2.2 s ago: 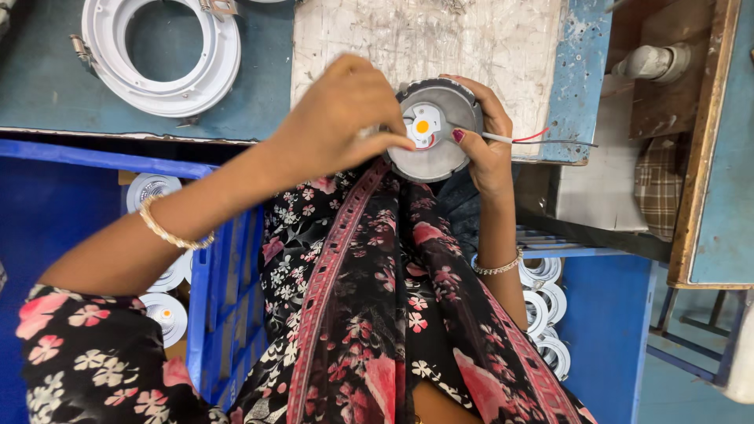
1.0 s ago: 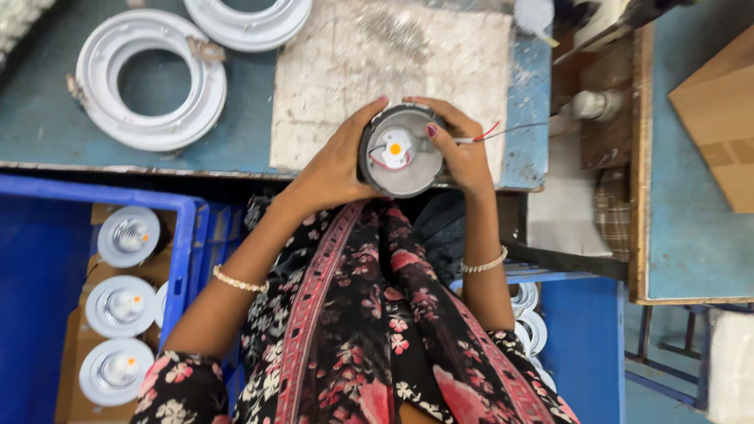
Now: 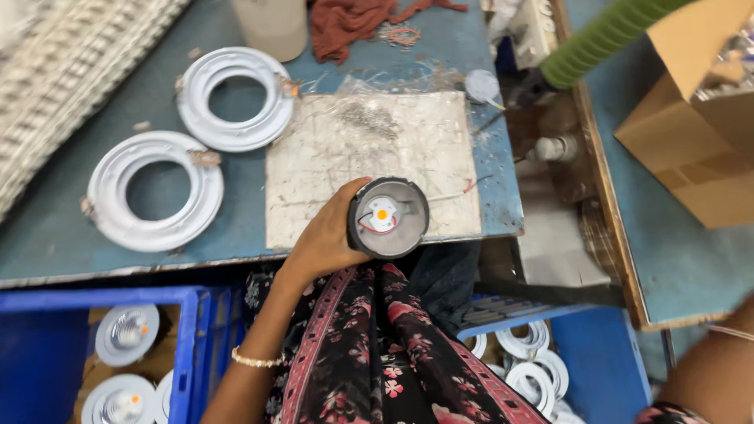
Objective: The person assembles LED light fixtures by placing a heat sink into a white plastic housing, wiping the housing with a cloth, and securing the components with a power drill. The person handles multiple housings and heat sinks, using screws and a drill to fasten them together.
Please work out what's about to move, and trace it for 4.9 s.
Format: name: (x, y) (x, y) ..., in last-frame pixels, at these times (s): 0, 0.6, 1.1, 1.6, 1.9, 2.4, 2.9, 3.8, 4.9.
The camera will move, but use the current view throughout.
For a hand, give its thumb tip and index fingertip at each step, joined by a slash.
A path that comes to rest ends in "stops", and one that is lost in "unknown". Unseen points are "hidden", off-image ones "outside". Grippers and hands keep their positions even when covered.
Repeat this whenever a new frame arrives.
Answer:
black round LED heat sink: (388, 218) (404, 204) (398, 209) (390, 223) (375, 216) (381, 216) (384, 217) (385, 210) (383, 208)
shiny faceted reflector cup: hidden hidden hidden hidden (399, 222) (383, 214) (386, 218) (388, 210) (384, 208)
right hand: (731, 176)/(719, 185) (709, 130)/outside unknown

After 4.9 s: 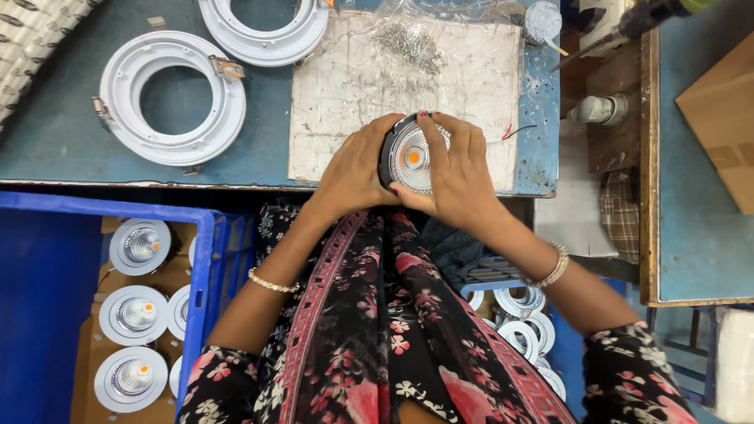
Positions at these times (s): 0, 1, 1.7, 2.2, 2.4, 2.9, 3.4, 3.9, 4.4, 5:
black round LED heat sink: (418, 155) (409, 142) (344, 166) (336, 218) (339, 175) stops
shiny faceted reflector cup: (422, 155) (411, 140) (330, 156) hidden hidden hidden (353, 172) stops
white plastic ring housing: hidden hidden hidden (511, 358) (512, 350) (517, 343) (562, 315) (471, 243) (464, 243) (458, 241)
left hand: (408, 192)/(400, 115) (394, 191)/(389, 97) (329, 200)/(269, 159) (305, 229)/(255, 207) (286, 227)/(236, 223) (252, 229)/(224, 246) (467, 294)/(467, 235) (433, 300)/(419, 216) (425, 302)/(414, 214) (419, 297)/(410, 212)
right hand: (394, 185)/(426, 114) (446, 181)/(475, 143) (563, 289)/(566, 283) (520, 372)/(529, 370) (515, 344)/(538, 341) (528, 342)/(525, 353) (616, 337)/(588, 320) (548, 244)/(490, 261) (512, 273)/(488, 238) (540, 248)/(492, 240)

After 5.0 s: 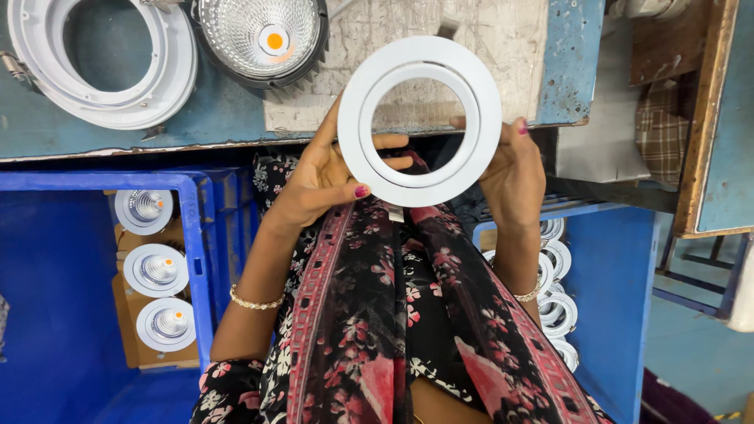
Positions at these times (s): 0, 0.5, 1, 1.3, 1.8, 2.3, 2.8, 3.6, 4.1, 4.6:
white plastic ring housing: (419, 121) (412, 102) (416, 100) (413, 102) (411, 103) (428, 145) (423, 147) (426, 151) (408, 150) (409, 142)
left hand: (366, 190)/(356, 86) (365, 180)/(342, 77) (372, 180)/(342, 78) (371, 183)/(338, 79) (368, 186)/(337, 81) (374, 208)/(368, 105) (371, 208)/(371, 106) (373, 211)/(375, 111) (360, 138)/(365, 120) (362, 130)/(364, 110)
right hand: (522, 123)/(467, 120) (505, 139)/(462, 109) (491, 143)/(463, 111) (488, 146)/(461, 110) (473, 159)/(460, 115) (480, 120)/(465, 130) (481, 124)/(466, 141) (482, 123)/(466, 140) (465, 124)/(449, 145) (520, 103)/(442, 131)

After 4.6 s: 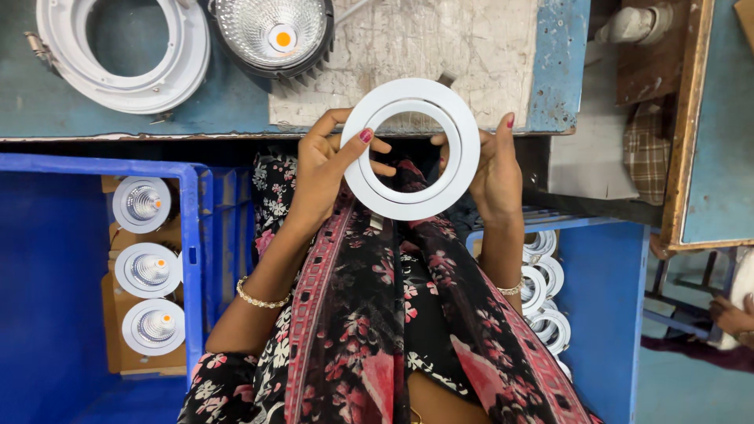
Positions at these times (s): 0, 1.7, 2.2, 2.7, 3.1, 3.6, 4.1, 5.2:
white plastic ring housing: (410, 150) (397, 117) (404, 95) (413, 93) (412, 95) (411, 87) (413, 89) (417, 72)
reddish-brown cloth: hidden hidden hidden outside outside outside outside (506, 26)
left hand: (367, 135)/(369, 118) (350, 101)/(351, 80) (363, 83)/(352, 55) (372, 74)/(361, 51) (371, 73)/(363, 55) (370, 65)/(363, 45) (376, 84)/(364, 42) outside
right hand: (513, 117)/(440, 142) (468, 139)/(441, 108) outside outside outside outside outside outside

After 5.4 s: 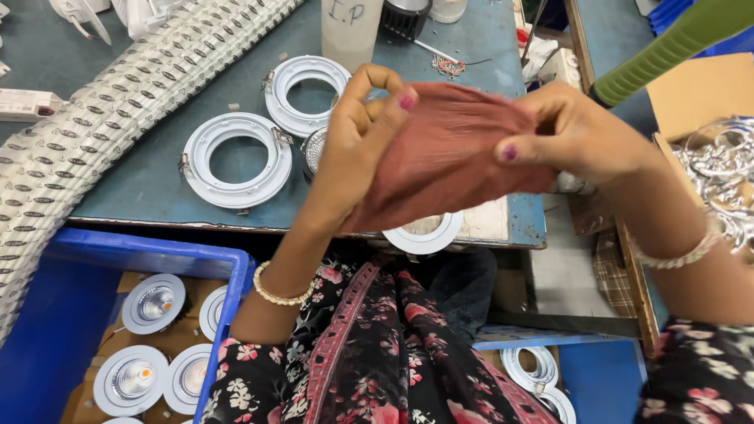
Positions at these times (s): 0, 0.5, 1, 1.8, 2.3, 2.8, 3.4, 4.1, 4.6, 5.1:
reddish-brown cloth: (448, 153) (436, 56) (403, 30) (398, 20) (401, 20) (399, 12) (417, 61) (417, 84) (383, 49) (438, 149)
translucent bottle marked I.P: (350, 24) (350, 24) outside outside outside outside (384, 7) (385, 27) outside (315, 13)
left hand: (406, 105)/(404, 109) (404, 221)/(407, 211) (380, 216)/(379, 209) (380, 209)/(380, 204) (378, 210)/(377, 205) (376, 209)/(374, 201) (369, 209)/(367, 201) (370, 210)/(369, 204) (370, 217)/(369, 211) (370, 220)/(368, 212)
right hand: (497, 147)/(468, 133) outside outside outside outside (373, 1)/outside outside/(456, 9) (443, 42)/(441, 47) outside unknown

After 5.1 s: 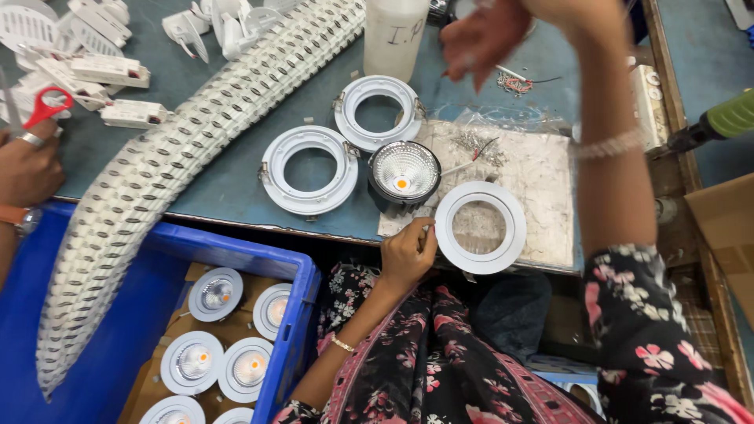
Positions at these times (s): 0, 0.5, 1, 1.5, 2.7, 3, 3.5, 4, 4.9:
white plastic ring housing: (479, 227) (471, 235) (467, 241) (466, 244) stops
reddish-brown cloth: (505, 161) (568, 282) (537, 280) (539, 288) (508, 285) (499, 289) (492, 291) (513, 261) (513, 273)
left hand: (432, 228)/(431, 221) (442, 235)/(430, 209) (442, 230)/(428, 211) (444, 233)/(432, 216) stops

